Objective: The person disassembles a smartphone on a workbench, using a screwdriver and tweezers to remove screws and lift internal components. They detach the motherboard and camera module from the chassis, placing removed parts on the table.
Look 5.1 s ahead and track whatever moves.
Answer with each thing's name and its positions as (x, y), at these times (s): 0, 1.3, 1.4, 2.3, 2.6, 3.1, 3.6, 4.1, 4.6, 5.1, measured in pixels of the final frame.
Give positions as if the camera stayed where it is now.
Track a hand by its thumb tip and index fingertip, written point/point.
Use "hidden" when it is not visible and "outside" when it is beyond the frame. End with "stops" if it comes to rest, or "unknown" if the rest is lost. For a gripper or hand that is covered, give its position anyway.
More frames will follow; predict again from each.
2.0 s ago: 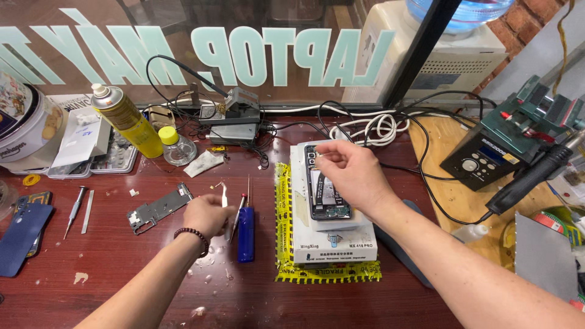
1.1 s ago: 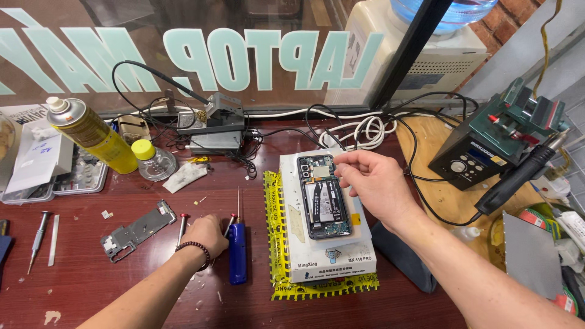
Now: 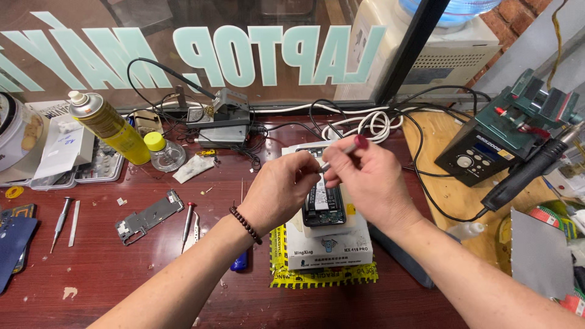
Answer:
silver precision screwdriver with red cap: (338, 158) (345, 190) (346, 190) hidden hidden hidden hidden (335, 189) (342, 182) (371, 170)
left hand: (314, 176)/(313, 171) (328, 232)/(308, 177) (328, 231)/(308, 176) (319, 221)/(316, 214) (321, 218)/(315, 210) (323, 218)/(319, 209) (312, 214)/(316, 209) (312, 218)/(315, 214) (315, 210)/(313, 209) (285, 172)/(284, 170)
right hand: (331, 152)/(327, 158) (333, 194)/(335, 168) (333, 194)/(335, 168) (319, 201)/(311, 193) (315, 200)/(306, 199) (320, 199)/(306, 195) (320, 197)/(308, 187) (334, 190)/(322, 179) (340, 177)/(336, 160) (371, 160)/(373, 143)

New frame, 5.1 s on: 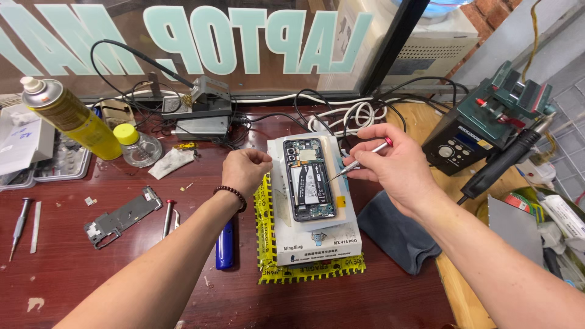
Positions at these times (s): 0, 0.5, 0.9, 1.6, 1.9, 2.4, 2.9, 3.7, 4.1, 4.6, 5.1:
silver precision screwdriver with red cap: (360, 162) (367, 163) (280, 155) (162, 211) (177, 221) stops
metal tweezers: (176, 220) (176, 220) (176, 220) (176, 220) (227, 184) (316, 121) (344, 162) (333, 164) (336, 162) (337, 151) (336, 149)
left hand: (269, 165)/(268, 163) (277, 164)/(278, 160) (271, 178)/(272, 163) (187, 225)/(177, 226) (179, 217)/(170, 217) (315, 125)/(311, 132) (286, 168)/(282, 163) (299, 185)/(289, 144) (294, 185)/(286, 146) (301, 192)/(279, 187) (301, 193)/(284, 187)
right hand: (357, 152)/(359, 134) (365, 154)/(368, 138) (276, 154)/(284, 142) (303, 151)/(298, 133) (331, 149)/(324, 134) (315, 140)/(306, 124) (335, 167)/(331, 161) (336, 174)/(331, 166) (331, 170)/(326, 163) (325, 162)/(320, 151) (327, 157)/(324, 160)

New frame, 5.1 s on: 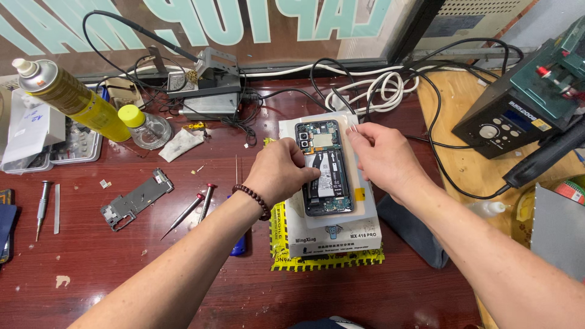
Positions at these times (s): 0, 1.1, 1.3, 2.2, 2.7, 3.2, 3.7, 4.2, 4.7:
metal tweezers: (356, 131) (352, 126) (351, 125) (351, 124) (343, 126) (341, 125) (335, 125) (334, 127) (355, 122)
left hand: (317, 175)/(299, 168) (318, 175)/(299, 165) (318, 176)/(299, 167) (319, 175)/(300, 166) (318, 175)/(299, 166) (318, 176)/(299, 170) (318, 176)/(299, 171) (319, 176)/(300, 170) (315, 148)/(287, 157)
right hand: (347, 137)/(342, 139) (349, 133)/(344, 123) (346, 131)/(342, 122) (345, 132)/(344, 127) (337, 133)/(337, 127) (344, 126)/(338, 121) (342, 126)/(335, 122) (340, 126)/(335, 126) (351, 129)/(344, 127)

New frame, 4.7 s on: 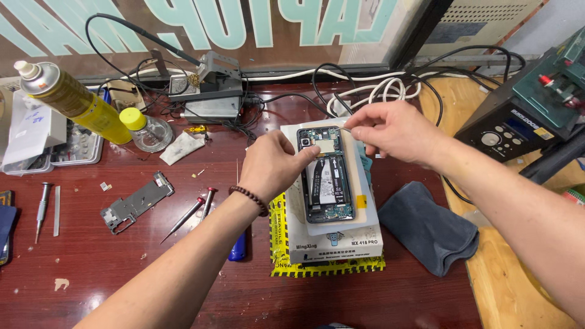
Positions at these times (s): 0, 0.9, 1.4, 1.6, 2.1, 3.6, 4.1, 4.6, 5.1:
metal tweezers: (356, 127) (342, 143) (346, 145) (346, 149) (374, 204) (372, 175) (358, 153) (347, 155) (342, 154)
left hand: (317, 153)/(288, 161) (309, 148)/(294, 149) (309, 155)/(299, 156) (313, 161)/(308, 155) (332, 213)/(322, 202) (326, 166)/(323, 164) (326, 172)/(319, 162) (315, 156)/(319, 161) (330, 184)/(320, 166)
right hand: (353, 134)/(346, 131) (338, 151)/(338, 139) (343, 148)/(337, 147) (341, 154)/(337, 152) (373, 209)/(371, 204) (368, 168)/(358, 174) (357, 160)/(353, 156) (347, 160)/(344, 151) (344, 157)/(345, 154)

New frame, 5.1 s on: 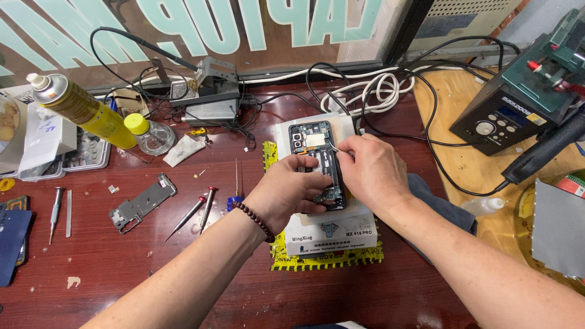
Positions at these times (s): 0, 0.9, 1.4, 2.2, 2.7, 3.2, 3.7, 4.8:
metal tweezers: (339, 150) (350, 145) (346, 111) (344, 133) (342, 123) (344, 115) (360, 118) (347, 119)
phone motherboard with camera module and flex cable: (313, 138) (313, 138) (313, 138) (321, 136) (319, 131) (321, 131) (324, 131) (314, 135)
left hand: (328, 180)/(318, 163) (297, 137)/(306, 121) (289, 125)/(299, 115) (310, 129)/(316, 123) (322, 136)/(323, 118) (314, 118)/(316, 93) (317, 144)/(322, 130) (311, 139)/(310, 143)
right hand: (341, 153)/(343, 151) (340, 155)/(335, 136) (349, 128)/(346, 121) (343, 137)/(340, 130) (337, 133)/(337, 125) (330, 134)/(330, 137) (340, 133)/(342, 136) (333, 136)/(333, 115)

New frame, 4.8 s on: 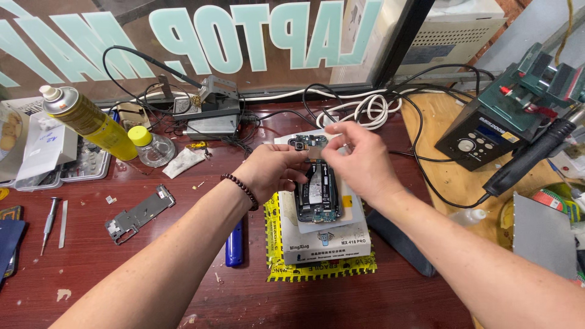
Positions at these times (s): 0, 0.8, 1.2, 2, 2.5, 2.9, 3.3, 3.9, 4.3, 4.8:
metal tweezers: (340, 135) (322, 151) (343, 133) (353, 128) (352, 126) (348, 120) (352, 113) stops
phone motherboard with camera module and flex cable: (310, 148) (306, 151) (311, 136) (311, 121) (312, 120) (307, 119) (301, 107) (303, 109) stops
left hand: (305, 154)/(304, 158) (305, 165)/(301, 162) (301, 151)/(300, 148) (319, 135)/(311, 127) (320, 136)/(310, 128) (320, 131)/(311, 124) (317, 119)/(309, 115) (319, 124)/(311, 117) (318, 127)/(310, 117) (321, 126)/(316, 117)
right hand: (327, 151)/(327, 132) (315, 163)/(310, 142) (330, 149)/(325, 143) (331, 139)/(328, 133) (332, 136)/(332, 134) (328, 134)/(327, 129) (331, 124)/(328, 119) (329, 128)/(330, 121) (327, 127)/(328, 126) (329, 124)/(329, 127)

